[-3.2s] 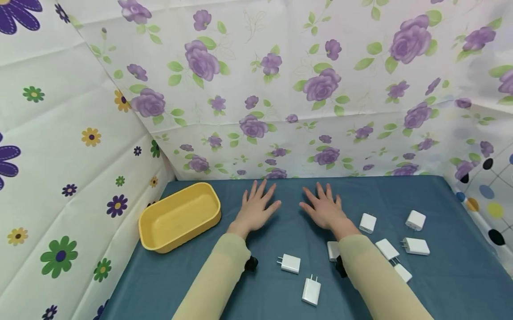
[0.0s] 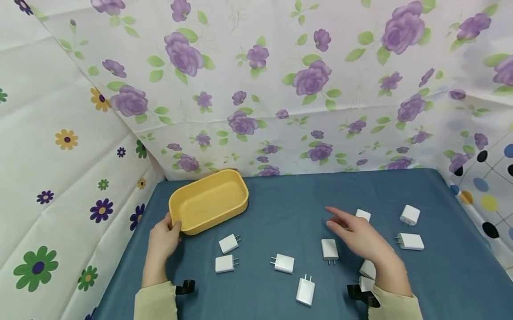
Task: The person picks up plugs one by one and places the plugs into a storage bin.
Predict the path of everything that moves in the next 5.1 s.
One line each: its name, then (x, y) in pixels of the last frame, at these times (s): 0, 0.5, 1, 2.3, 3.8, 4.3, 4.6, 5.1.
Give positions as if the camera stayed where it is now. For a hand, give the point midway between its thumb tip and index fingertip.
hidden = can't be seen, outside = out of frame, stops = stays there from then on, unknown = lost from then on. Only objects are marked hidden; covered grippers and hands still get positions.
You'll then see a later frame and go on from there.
yellow plastic storage bin: (208, 202) (236, 200) (266, 199) (285, 206) stops
left hand: (178, 216) (202, 209) (229, 205) (245, 207) (246, 204) stops
right hand: (320, 213) (320, 216) (329, 214) (322, 231) (321, 244) (323, 243) (325, 239) (315, 233)

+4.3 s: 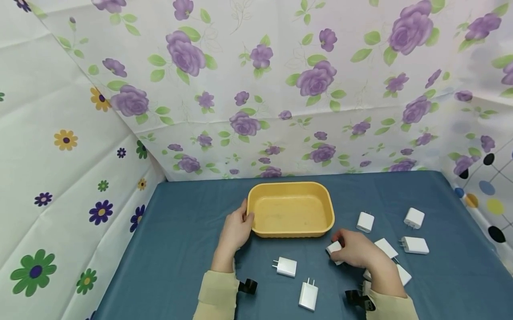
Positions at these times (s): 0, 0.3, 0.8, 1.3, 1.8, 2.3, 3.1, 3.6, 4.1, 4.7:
white charger plug: (334, 251) (338, 245) (330, 243) (290, 215) (269, 205) (269, 203) (268, 202) (264, 203) stops
right hand: (326, 246) (329, 242) (318, 236) (284, 208) (263, 201) stops

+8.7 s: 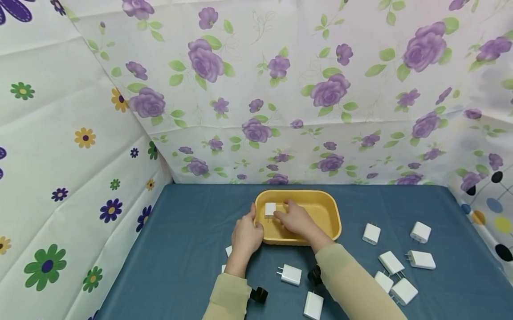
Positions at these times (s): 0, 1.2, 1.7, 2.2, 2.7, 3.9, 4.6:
right hand: (276, 205) (338, 204) (364, 228) (365, 228) (362, 229) (359, 230) (357, 227)

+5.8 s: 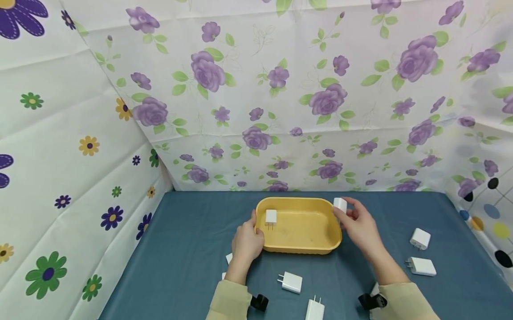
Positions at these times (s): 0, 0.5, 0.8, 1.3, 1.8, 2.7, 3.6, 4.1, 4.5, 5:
white charger plug: (340, 206) (293, 215) (290, 214) (289, 217) (283, 217) stops
right hand: (332, 201) (288, 212) (283, 212) (281, 215) stops

